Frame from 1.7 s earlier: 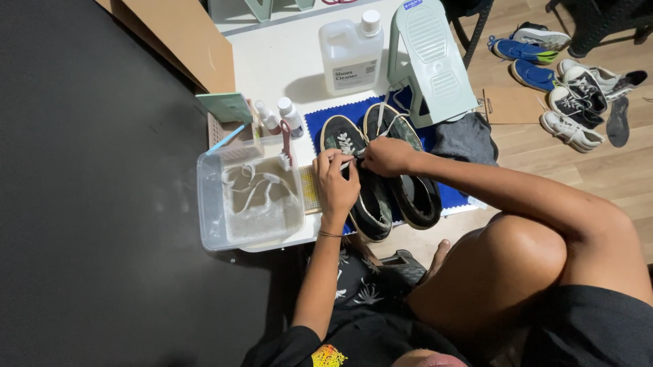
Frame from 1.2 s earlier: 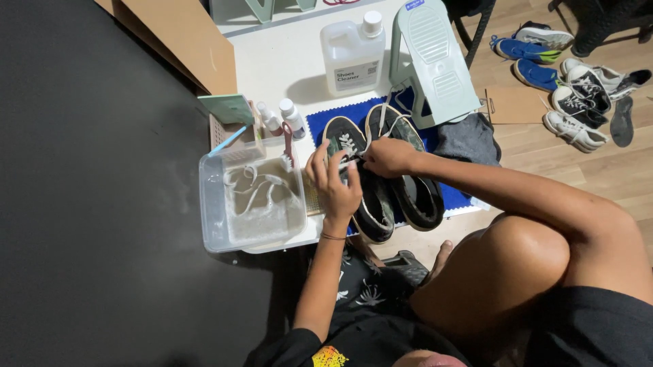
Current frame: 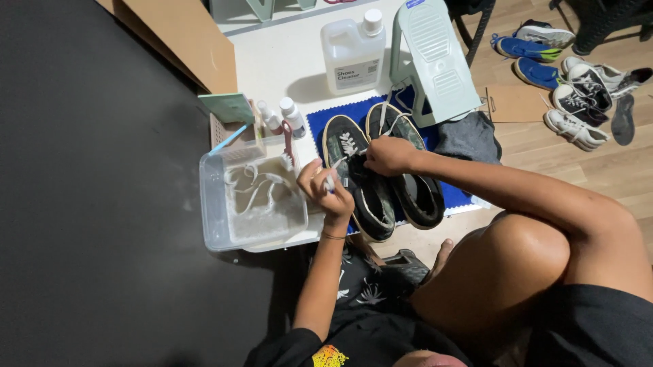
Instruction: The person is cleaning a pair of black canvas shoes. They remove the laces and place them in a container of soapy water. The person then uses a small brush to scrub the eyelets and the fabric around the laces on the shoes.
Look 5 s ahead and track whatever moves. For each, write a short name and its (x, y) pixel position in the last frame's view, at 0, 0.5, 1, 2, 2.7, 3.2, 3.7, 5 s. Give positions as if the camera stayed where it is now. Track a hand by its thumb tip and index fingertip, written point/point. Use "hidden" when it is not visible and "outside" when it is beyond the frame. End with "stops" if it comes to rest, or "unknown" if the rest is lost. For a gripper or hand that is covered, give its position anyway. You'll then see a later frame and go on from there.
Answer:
white shoelace: (347, 157) (346, 157) (348, 150) (346, 144) (345, 144) (345, 144) (347, 146) (350, 147)
left hand: (334, 172)/(337, 172) (343, 192)/(335, 166) (348, 160)/(344, 152) (348, 164)/(343, 167) (349, 165)/(346, 175) stops
right hand: (368, 165)/(377, 167) (364, 148)/(367, 144) (362, 161)/(355, 143) (354, 153)/(355, 148) (353, 150)/(357, 145) (353, 146)/(357, 144) (354, 145)/(358, 141) (359, 146)/(360, 139)

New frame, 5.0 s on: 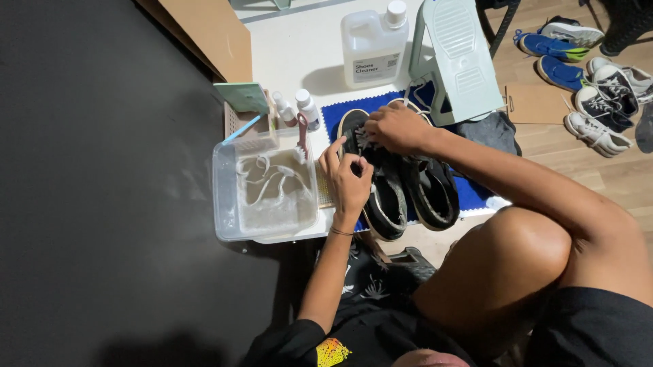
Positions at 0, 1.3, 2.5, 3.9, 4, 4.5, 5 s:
white shoelace: (364, 139) (378, 142) (363, 141) stops
left hand: (363, 158)/(359, 168) (365, 155)/(362, 154) (364, 151)/(361, 153) (365, 149)/(364, 153) (355, 150)/(357, 151) (366, 150)/(361, 150) (370, 147)/(358, 139)
right hand: (373, 138)/(375, 131) (428, 100)/(429, 91) (376, 156)/(385, 157) stops

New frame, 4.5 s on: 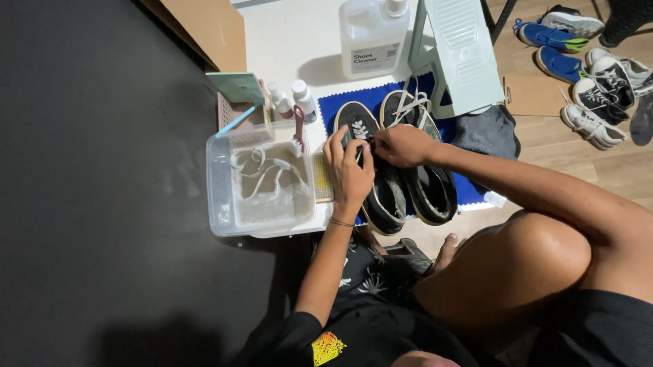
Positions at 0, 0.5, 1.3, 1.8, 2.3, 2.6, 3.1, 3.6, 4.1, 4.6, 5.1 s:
left hand: (368, 145)/(363, 145) (372, 142)/(360, 134) (366, 143)/(362, 138) (347, 153)/(346, 151) (356, 144)/(356, 149) (364, 144)/(357, 139) (359, 148)/(359, 148) (357, 149)/(359, 153) (355, 153)/(358, 156) (351, 152)/(355, 153) (359, 144)/(362, 133)
right hand: (379, 152)/(385, 151) (380, 151)/(383, 148) (377, 150)/(384, 150) (378, 150)/(386, 152) (377, 151)/(384, 151) (378, 150)/(386, 151) (378, 146)/(384, 151) (380, 142)/(385, 136) (378, 152)/(387, 152) (377, 151)/(386, 153) (372, 147)/(381, 142)

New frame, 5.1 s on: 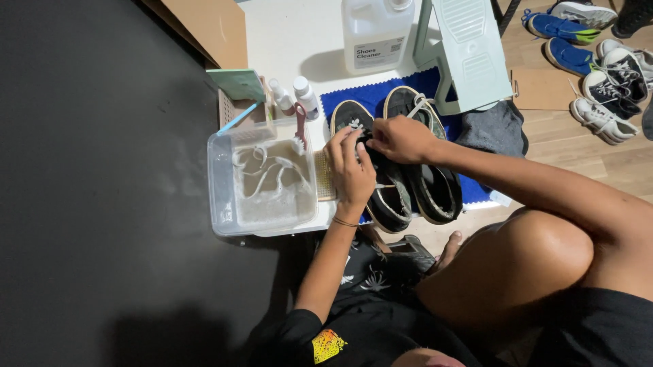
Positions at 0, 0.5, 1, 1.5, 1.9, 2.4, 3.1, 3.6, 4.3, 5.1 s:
left hand: (360, 141)/(363, 131) (363, 142)/(364, 140) (360, 136)/(359, 141) (363, 137)/(361, 134) (353, 140)/(356, 142) (362, 138)/(363, 141) (361, 140)/(359, 143) (356, 141)/(358, 146) (362, 141)/(358, 148) (355, 136)/(354, 144)

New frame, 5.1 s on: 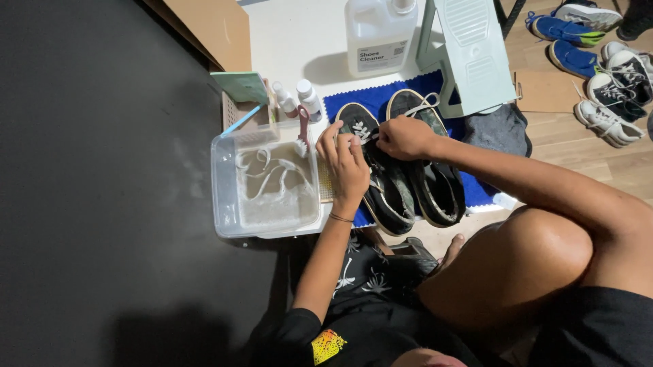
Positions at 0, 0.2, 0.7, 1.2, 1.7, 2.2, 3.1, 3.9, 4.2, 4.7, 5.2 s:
left hand: (357, 135)/(356, 143) (374, 137)/(360, 147) (368, 144)/(362, 148) (361, 135)/(361, 135) (367, 147)/(364, 152) (370, 146)/(365, 153) (369, 146)/(362, 149) (369, 143)/(363, 151) (360, 145)/(363, 153) (371, 147)/(366, 144) (362, 145)/(362, 150)

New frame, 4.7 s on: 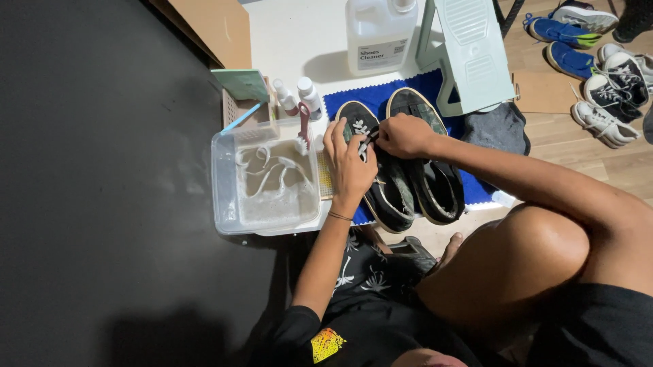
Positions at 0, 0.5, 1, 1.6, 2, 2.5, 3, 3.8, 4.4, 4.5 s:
left hand: (370, 145)/(365, 143) (360, 143)/(361, 148) (357, 136)/(363, 140) (357, 138)/(360, 141) (351, 136)/(370, 135) (362, 145)/(359, 140) (362, 145)/(361, 145) (364, 147)/(360, 152) (356, 141)/(357, 145) (352, 142)/(354, 145)
right hand: (381, 137)/(393, 142) (380, 137)/(393, 143) (380, 140)/(390, 141) (378, 137)/(387, 139) (378, 137)/(374, 122) (373, 141)/(373, 135) (384, 122)/(383, 119) (375, 140)/(391, 134) (379, 142)/(400, 139) (379, 142)/(400, 140)

